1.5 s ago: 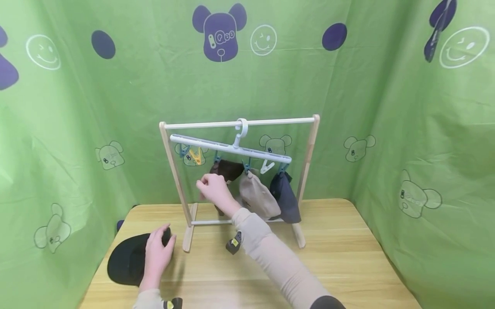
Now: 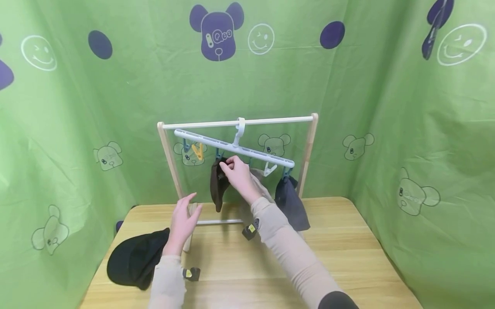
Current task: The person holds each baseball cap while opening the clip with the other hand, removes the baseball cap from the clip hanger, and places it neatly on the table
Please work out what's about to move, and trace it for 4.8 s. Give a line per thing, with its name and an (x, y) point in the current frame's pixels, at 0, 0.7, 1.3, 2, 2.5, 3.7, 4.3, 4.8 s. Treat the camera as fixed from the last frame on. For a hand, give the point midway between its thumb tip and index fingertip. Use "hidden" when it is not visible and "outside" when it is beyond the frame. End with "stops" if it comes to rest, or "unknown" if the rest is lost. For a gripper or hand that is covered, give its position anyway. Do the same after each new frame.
brown baseball cap: (219, 184) (219, 184) (219, 184) (216, 180) (216, 179) (216, 186) (214, 190) (212, 193)
left hand: (212, 198) (220, 186) (227, 182) (229, 178) (222, 180) (220, 192) (216, 194) (212, 196)

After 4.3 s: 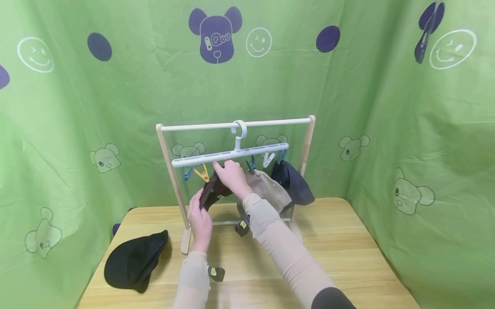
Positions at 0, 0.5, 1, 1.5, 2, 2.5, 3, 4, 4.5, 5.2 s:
brown baseball cap: (214, 191) (213, 194) (216, 203) (213, 205) (208, 207) (198, 209) (185, 208) (167, 209) (159, 214) (156, 225)
left hand: (215, 195) (211, 198) (211, 201) (209, 205) (203, 208) (193, 212) (181, 213) (163, 214) (159, 222) (163, 232)

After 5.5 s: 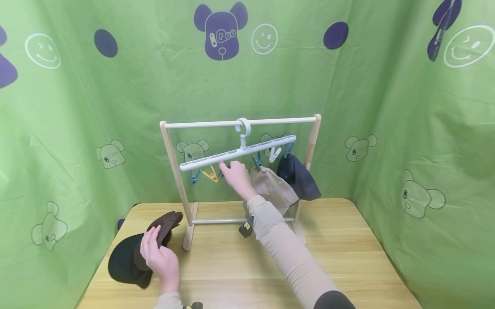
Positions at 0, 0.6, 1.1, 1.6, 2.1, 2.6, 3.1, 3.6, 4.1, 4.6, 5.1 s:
brown baseball cap: (161, 230) (160, 242) (162, 245) (165, 247) (167, 249) stops
left hand: (172, 234) (184, 238) (189, 241) (198, 245) (203, 248) (203, 252) (205, 256) (207, 262) (207, 256) (206, 249) (207, 241)

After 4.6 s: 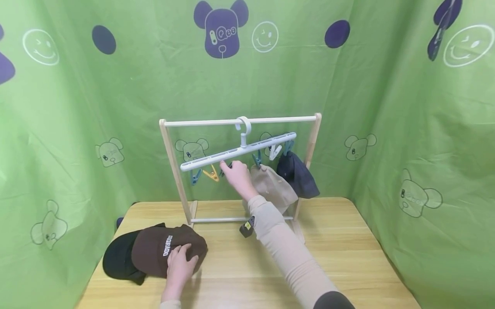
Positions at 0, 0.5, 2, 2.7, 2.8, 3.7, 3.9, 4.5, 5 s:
beige baseball cap: (273, 187) (273, 187) (273, 187) (273, 187) (273, 187) (273, 187) (273, 187) (273, 187) (246, 202)
pale blue clip hanger: (242, 150) (242, 150) (238, 152) (234, 151) (234, 151) (231, 147) stops
left hand: (206, 247) (207, 240) (215, 220) (223, 212) (223, 212) (230, 207) (233, 205) (246, 201) (249, 196)
right hand: (238, 167) (238, 167) (235, 169) (233, 169) (233, 169) (251, 163) (254, 162) (257, 163) (253, 164)

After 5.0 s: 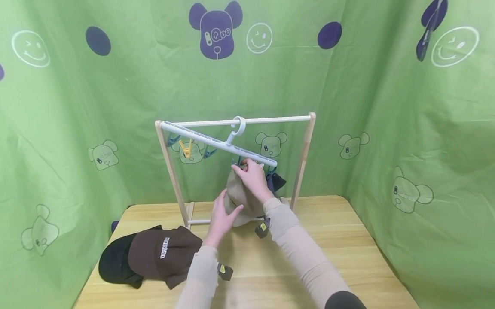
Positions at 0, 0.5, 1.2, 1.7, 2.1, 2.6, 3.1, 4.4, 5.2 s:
beige baseball cap: (244, 197) (245, 195) (248, 194) (246, 198) (246, 203) (245, 205) (242, 204) (237, 208) (230, 211)
left hand: (246, 196) (247, 193) (246, 190) (245, 191) (244, 192) (242, 193) (237, 193) (233, 196) (228, 200)

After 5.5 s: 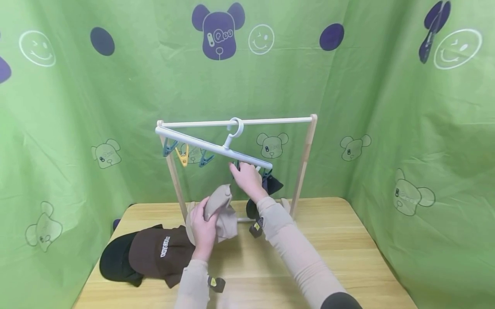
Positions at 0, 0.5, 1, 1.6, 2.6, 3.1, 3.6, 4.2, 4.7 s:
beige baseball cap: (217, 215) (213, 219) (208, 226) (203, 235) (200, 243) (200, 245) stops
left hand: (227, 203) (226, 207) (222, 213) (219, 220) (222, 229) (223, 231) (225, 235) stops

